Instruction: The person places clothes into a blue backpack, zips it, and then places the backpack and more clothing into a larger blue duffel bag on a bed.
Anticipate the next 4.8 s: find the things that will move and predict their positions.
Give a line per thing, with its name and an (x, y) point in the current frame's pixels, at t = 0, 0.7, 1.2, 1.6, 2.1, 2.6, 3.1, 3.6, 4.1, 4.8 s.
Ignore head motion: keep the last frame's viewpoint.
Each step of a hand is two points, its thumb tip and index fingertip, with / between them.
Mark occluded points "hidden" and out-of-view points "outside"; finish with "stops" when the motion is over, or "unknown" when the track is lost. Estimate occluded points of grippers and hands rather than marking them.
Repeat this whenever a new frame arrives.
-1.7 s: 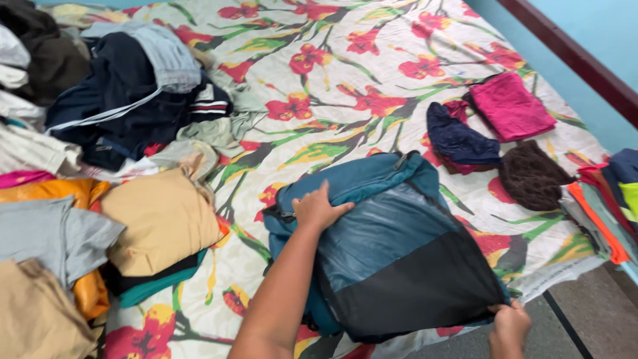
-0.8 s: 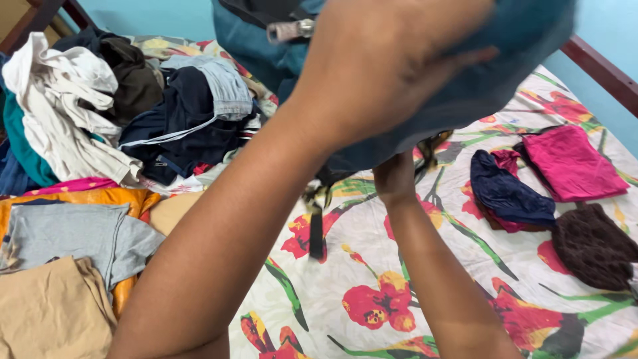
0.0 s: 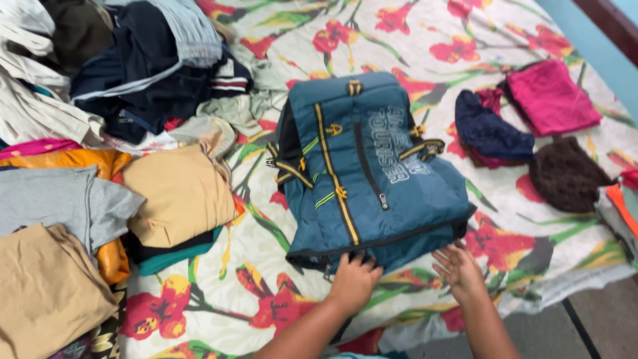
teal American Tourister backpack: (371, 175) (364, 182) (348, 188) (309, 237) (307, 267) (301, 280) (299, 275) (289, 277) (294, 273) (302, 267)
left hand: (375, 281)/(377, 268) (326, 243)/(322, 216) (315, 307)/(315, 296) (316, 343)/(307, 344) outside outside/(246, 356) outside outside outside outside
right hand: (455, 249)/(453, 244) (330, 284)/(322, 274) (329, 288)/(335, 279) (289, 336)/(301, 335) (285, 275)/(299, 282) (266, 315)/(285, 318) outside/(295, 342) outside outside outside/(273, 356)

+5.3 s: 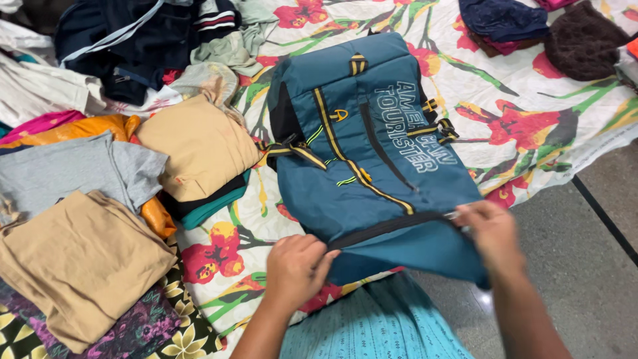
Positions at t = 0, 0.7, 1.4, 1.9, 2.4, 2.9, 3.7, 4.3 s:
teal American Tourister backpack: (371, 160) (375, 165) (378, 161) (365, 160) (366, 167) (381, 163) (404, 147) (415, 138)
left hand: (337, 253)/(318, 261) (422, 189)/(407, 190) (420, 153)/(416, 132) (465, 171)/(464, 162) (294, 214)/(306, 180) (367, 274)/(358, 221) (411, 209)/(403, 189) (395, 171)/(370, 149)
right hand: (457, 209)/(457, 214) (486, 193)/(485, 192) (496, 215)/(497, 209) (478, 225)/(473, 219) (449, 256)/(476, 220) (474, 207)/(472, 188) (421, 211)/(430, 171) (484, 199)/(476, 163)

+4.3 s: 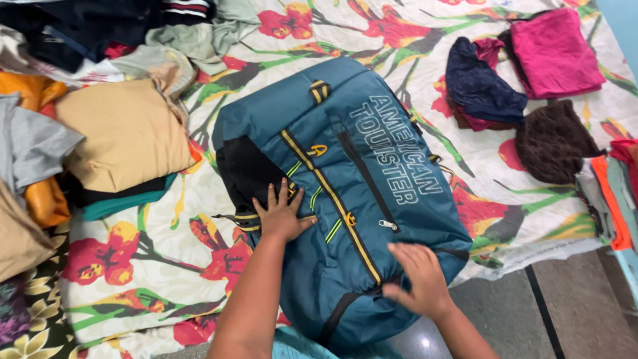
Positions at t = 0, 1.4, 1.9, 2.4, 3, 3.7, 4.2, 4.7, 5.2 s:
teal American Tourister backpack: (344, 194) (338, 189) (336, 181) (336, 178) (335, 180) (331, 187) (307, 232) outside outside
left hand: (316, 220)/(301, 188) (304, 221)/(274, 188) (321, 187)/(297, 154) (311, 172)/(291, 150) (311, 167)/(290, 144) (266, 214)/(236, 227) (235, 253)/(226, 243) outside outside
right hand: (382, 289)/(390, 246) (292, 156)/(298, 131) (332, 182)/(346, 139) (322, 165)/(334, 129) (321, 156)/(335, 122) (381, 151)/(403, 123) (360, 218)/(361, 200) (222, 326)/(211, 291) outside

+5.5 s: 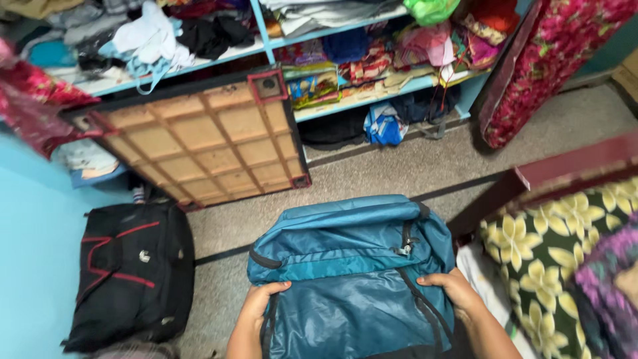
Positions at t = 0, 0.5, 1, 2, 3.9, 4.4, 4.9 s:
teal American Tourister backpack: (354, 281) (367, 190) (364, 171) (324, 182) (370, 155) (443, 153) (414, 119)
left hand: (288, 284)/(285, 269) (315, 205)/(313, 205) (326, 181)/(323, 179) (306, 171)/(299, 168) (349, 135)/(350, 135) (426, 158)/(426, 163) (403, 156)/(409, 160)
right hand: (422, 282)/(417, 262) (428, 217)/(426, 209) (412, 226)/(413, 227) (392, 122)/(404, 121) (366, 225)/(368, 241) (423, 199)/(427, 204) (455, 156)/(464, 158)

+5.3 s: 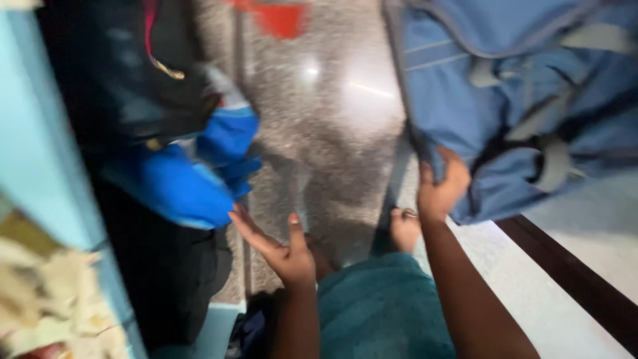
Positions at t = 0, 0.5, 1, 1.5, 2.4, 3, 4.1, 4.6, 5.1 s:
blue duffel bag with grey straps: (518, 100) (440, 51) (337, 129) (391, 328) outside outside hidden hidden hidden
left hand: (292, 214)/(230, 209) (336, 243)/(280, 225) (361, 324)/(325, 307) outside/(357, 336) outside outside unknown
right hand: (426, 168)/(440, 148) (449, 116)/(438, 93) (422, 209)/(412, 204) (448, 313)/(428, 304) outside outside unknown

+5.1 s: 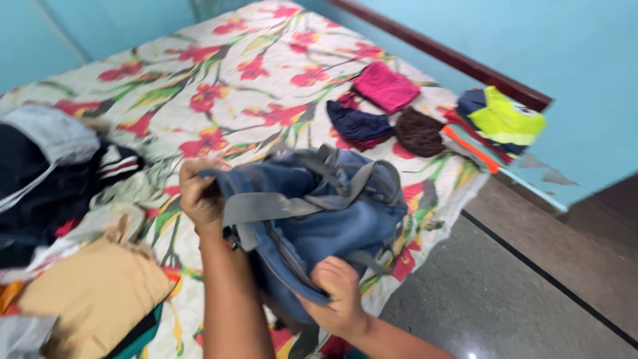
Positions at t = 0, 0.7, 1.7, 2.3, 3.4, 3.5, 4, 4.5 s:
blue duffel bag with grey straps: (314, 224) (297, 212) (331, 213) (328, 209) (307, 215) (309, 226) (306, 225) (304, 231)
left hand: (206, 183)/(209, 176) (226, 263)/(202, 258) (334, 226)/(312, 212) (265, 249)/(256, 249) (272, 215)/(263, 213) (270, 218)/(262, 210) (206, 261)/(202, 256) (248, 227)/(241, 218)
right hand: (294, 290)/(316, 289) (320, 224)/(315, 200) (460, 119)/(456, 126) (441, 149)/(442, 159) (321, 205)/(309, 194) (308, 211)/(291, 204) (345, 182)/(342, 160) (340, 173)/(335, 160)

